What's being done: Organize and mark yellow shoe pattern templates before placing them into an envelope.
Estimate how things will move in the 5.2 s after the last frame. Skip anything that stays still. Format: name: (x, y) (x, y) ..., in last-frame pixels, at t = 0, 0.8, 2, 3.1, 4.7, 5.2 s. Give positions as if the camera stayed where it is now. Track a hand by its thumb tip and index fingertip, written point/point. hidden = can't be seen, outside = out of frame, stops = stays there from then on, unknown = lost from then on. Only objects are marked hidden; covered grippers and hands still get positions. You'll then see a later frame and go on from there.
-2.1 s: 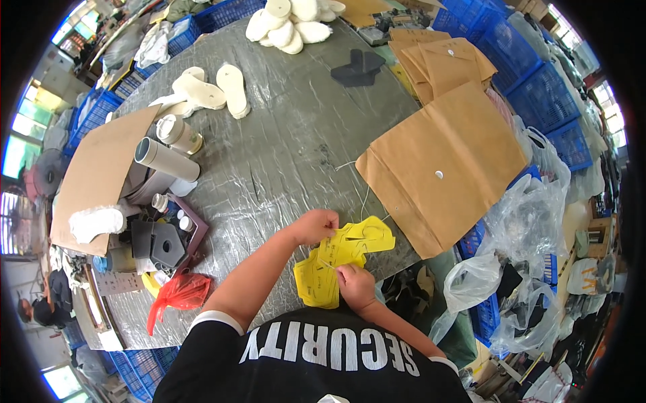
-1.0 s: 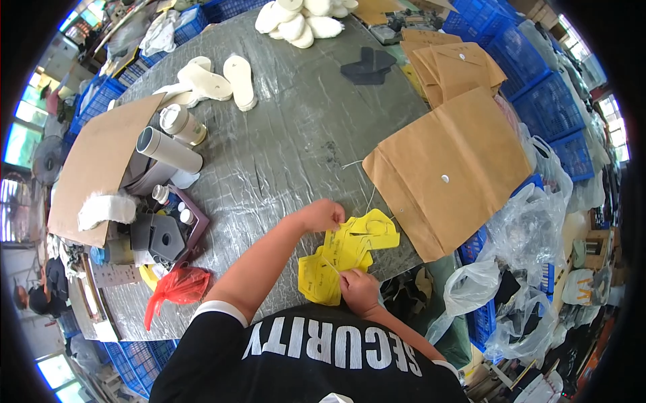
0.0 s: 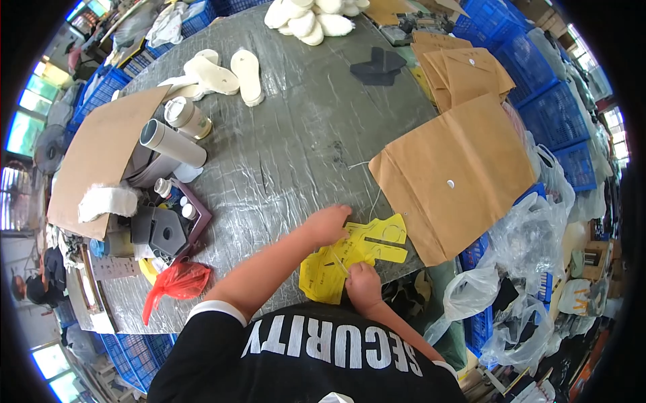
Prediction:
bundle of yellow shoe pattern templates: (345, 257) (353, 258) (347, 267) (346, 262) (343, 240) (333, 243)
left hand: (344, 229)/(341, 224) (335, 256)/(329, 255) (323, 279)/(320, 280) (328, 250)/(323, 239) (321, 254)/(319, 247) (320, 248)/(327, 240)
right hand: (349, 278)/(352, 275) (363, 273)/(366, 271) (366, 245)/(364, 249) (360, 269)/(361, 255) (361, 257)/(366, 242) (446, 220)/(452, 214)

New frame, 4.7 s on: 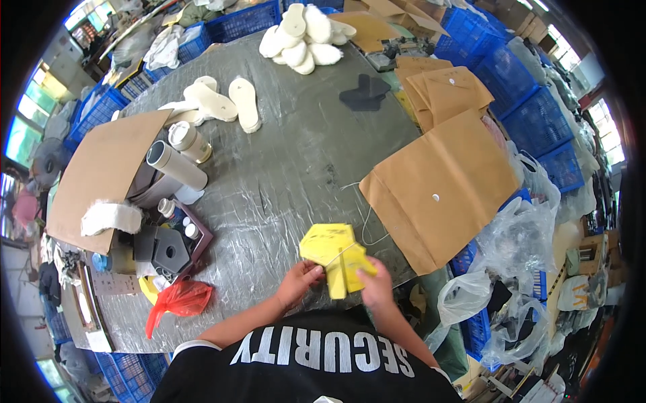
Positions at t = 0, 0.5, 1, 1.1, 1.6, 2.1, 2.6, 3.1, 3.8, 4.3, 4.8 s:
bundle of yellow shoe pattern templates: (336, 257) (327, 260) (435, 214) (440, 217) (453, 203) hidden hidden hidden hidden hidden hidden
large brown paper envelope: (440, 188) (442, 190) (476, 165) (474, 164) (450, 170) (431, 192) (422, 194) (441, 206) (395, 222) (467, 79) (457, 98)
stack of white fleece insoles: hidden hidden hidden hidden hidden hidden hidden (531, 181) (531, 181) (531, 181) (463, 168)
left hand: (316, 271)/(314, 265) (315, 265)/(321, 258) (421, 213)/(433, 211) (422, 214)/(430, 211) (454, 186)/(454, 180) (391, 209)/(400, 197) (323, 181)/(316, 176) (381, 181)/(365, 163) (327, 212)/(329, 212) (297, 227)/(300, 227) (295, 233)/(298, 232)
right hand: (354, 272)/(358, 258) (433, 232)/(438, 225) (454, 211)/(454, 208) (460, 211)/(459, 208) (482, 204)/(481, 196) (424, 259)/(434, 227) (418, 263)/(416, 248) (466, 250)/(462, 249) (433, 257)/(430, 245) (509, 101)/(506, 92) (444, 190)/(468, 170)

